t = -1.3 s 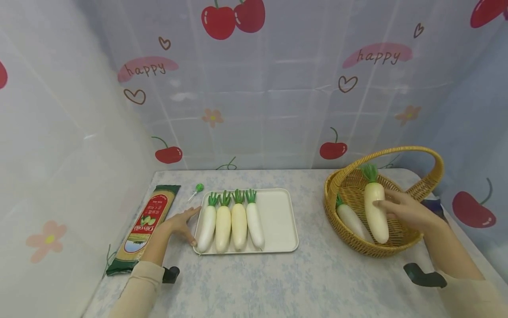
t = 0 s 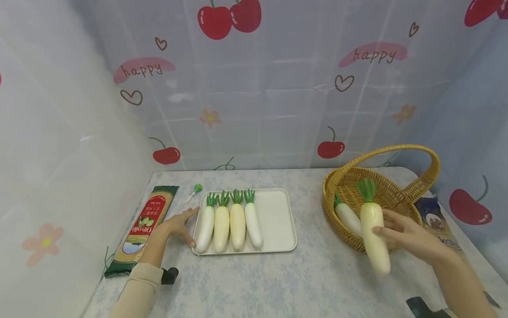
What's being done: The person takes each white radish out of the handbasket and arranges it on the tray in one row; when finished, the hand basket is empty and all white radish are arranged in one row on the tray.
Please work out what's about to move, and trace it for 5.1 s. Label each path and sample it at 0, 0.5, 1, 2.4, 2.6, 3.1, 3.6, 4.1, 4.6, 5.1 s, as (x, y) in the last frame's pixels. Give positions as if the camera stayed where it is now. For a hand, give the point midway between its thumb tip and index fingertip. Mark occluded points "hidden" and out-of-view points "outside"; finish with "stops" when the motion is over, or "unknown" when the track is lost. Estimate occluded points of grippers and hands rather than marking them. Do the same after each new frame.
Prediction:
cream-colored radish with green top: (375, 235) (360, 238) (342, 235) (299, 212) (292, 210) (279, 210) (273, 214) (269, 220) stops
right hand: (378, 219) (361, 222) (342, 220) (301, 198) (295, 197) (281, 198) (274, 203) (270, 209) (268, 213) (273, 213)

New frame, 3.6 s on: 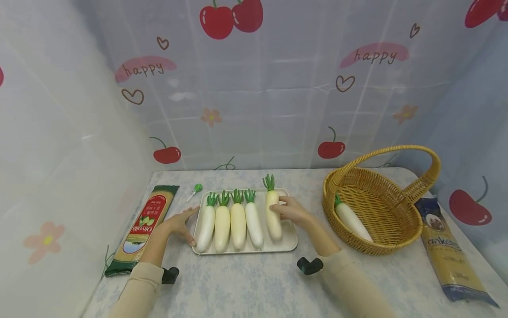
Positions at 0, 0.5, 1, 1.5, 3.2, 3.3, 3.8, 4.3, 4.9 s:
cream-colored radish with green top: (273, 214) (270, 220) (268, 224) stops
right hand: (275, 203) (270, 209) (268, 213) (274, 213) (348, 198) (355, 194) (360, 190) (358, 196) (353, 208)

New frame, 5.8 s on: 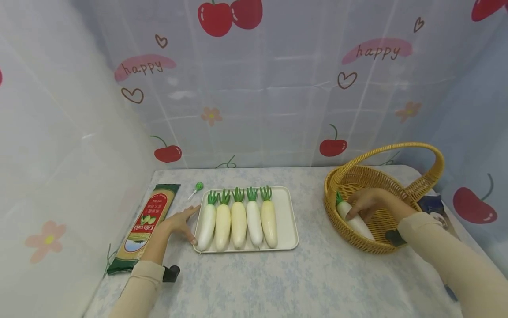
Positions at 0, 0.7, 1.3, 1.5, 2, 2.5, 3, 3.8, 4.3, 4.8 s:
white radish with green top: (355, 221) (361, 209) (371, 199) (373, 201) (373, 209) (370, 219) (366, 231) (344, 244) (325, 246) (307, 234)
right hand: (351, 212) (359, 197) (373, 184) (378, 184) (380, 193) (377, 204) (371, 214) (347, 225) (326, 228) (309, 218)

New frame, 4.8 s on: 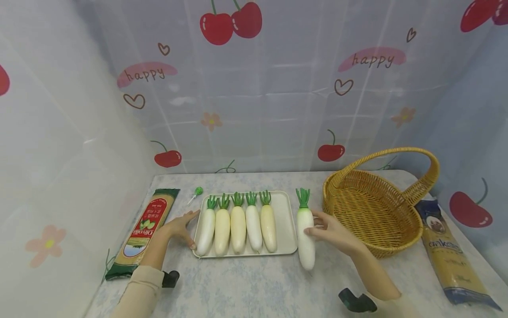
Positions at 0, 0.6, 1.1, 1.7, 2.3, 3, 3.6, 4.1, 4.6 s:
white radish with green top: (306, 237) (293, 223) (286, 218) (281, 221) (282, 224) stops
right hand: (308, 221) (296, 208) (290, 203) (284, 207) (286, 209) (284, 213) stops

